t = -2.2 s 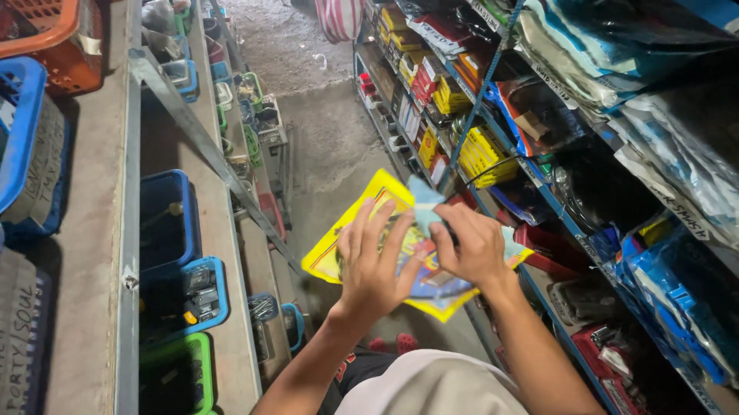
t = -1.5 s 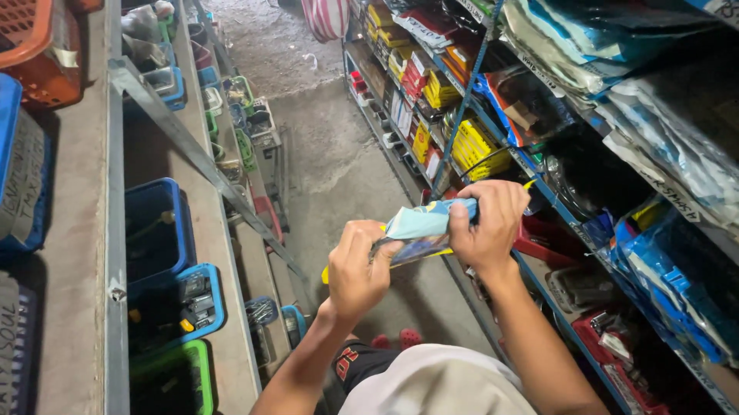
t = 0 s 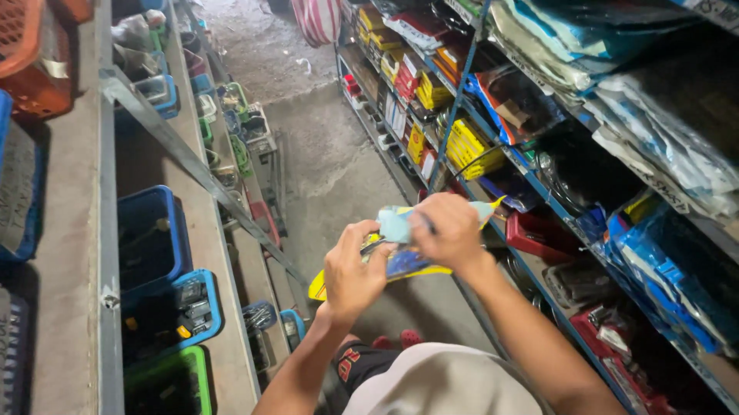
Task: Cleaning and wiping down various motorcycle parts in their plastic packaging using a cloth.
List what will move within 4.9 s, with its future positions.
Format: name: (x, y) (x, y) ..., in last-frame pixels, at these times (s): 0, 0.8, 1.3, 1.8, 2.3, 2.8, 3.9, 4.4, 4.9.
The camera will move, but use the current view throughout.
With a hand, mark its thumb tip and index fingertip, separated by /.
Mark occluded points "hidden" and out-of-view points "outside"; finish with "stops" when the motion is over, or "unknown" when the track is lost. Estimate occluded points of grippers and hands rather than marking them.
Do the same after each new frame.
yellow plastic packet with coiled cable: (404, 258) (398, 254) (417, 229) (423, 235) (406, 268) (403, 260) (392, 258) stops
light blue cloth: (406, 224) (430, 213) (528, 164) (482, 172) (419, 216) (418, 214) (421, 221) (425, 226) (431, 224)
left hand: (394, 244)/(378, 228) (385, 240)/(368, 225) (352, 221)/(344, 215) (367, 224)/(361, 218) (386, 239)/(381, 235) (386, 241)/(383, 239) (378, 240)/(374, 239) stops
right hand: (418, 211)/(422, 219) (444, 203)/(447, 217) (558, 177)/(538, 187) (475, 175)/(480, 165) (407, 222)/(412, 204) (416, 231)/(417, 208) (417, 232)/(420, 217) (424, 238)/(426, 223) (429, 238)/(431, 223)

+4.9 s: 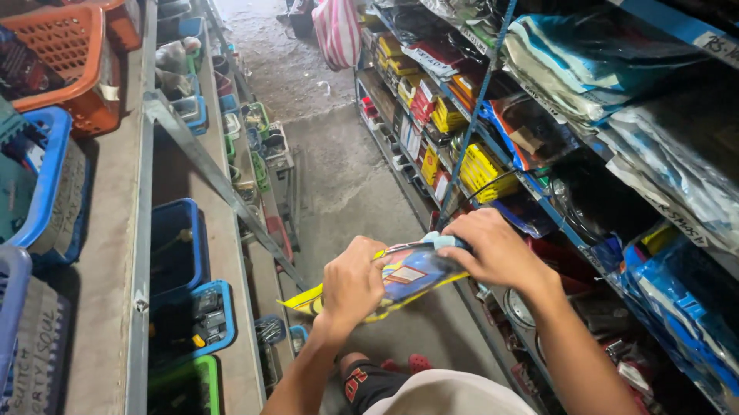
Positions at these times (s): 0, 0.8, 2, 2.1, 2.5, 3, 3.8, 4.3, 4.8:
yellow plastic packet with coiled cable: (404, 277) (423, 289) (413, 284) (408, 278) (402, 278) (403, 271) (408, 250) (441, 205) (545, 239)
light blue cloth: (443, 242) (437, 252) (433, 255) (437, 256) (430, 246) (443, 236) (435, 217) (477, 198) (601, 245)
left hand: (389, 258)/(386, 258) (414, 274)/(418, 251) (397, 267)/(398, 252) (391, 262)/(392, 251) (382, 262)/(388, 251) (379, 255)/(377, 246) (384, 255)/(379, 248) (431, 219)/(410, 186) (512, 217)/(520, 213)
right hand: (441, 256)/(443, 240) (441, 258)/(443, 249) (425, 246)/(431, 239) (431, 245)/(436, 239) (426, 236)/(434, 238) (450, 219)/(452, 226) (447, 209)/(446, 213) (483, 181)/(483, 194) (614, 242)/(613, 258)

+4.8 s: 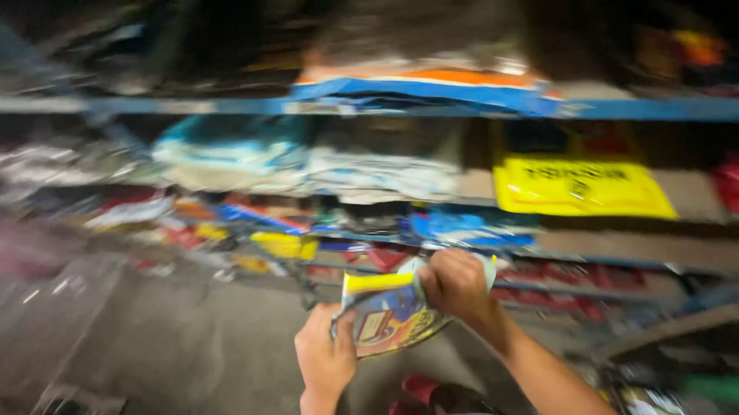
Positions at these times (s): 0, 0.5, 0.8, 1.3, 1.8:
yellow plastic packet with coiled cable: (387, 315) (539, 276) (629, 256) (732, 268) (678, 294)
light blue cloth: (418, 277) (593, 268) (670, 243) outside outside
left hand: (350, 320)/(351, 313) (501, 258)/(496, 262) (595, 241)/(590, 237) (692, 236)/(690, 235) (612, 285)/(655, 267)
right hand: (422, 266)/(433, 277) (595, 247)/(602, 266) (679, 216)/(680, 241) outside outside

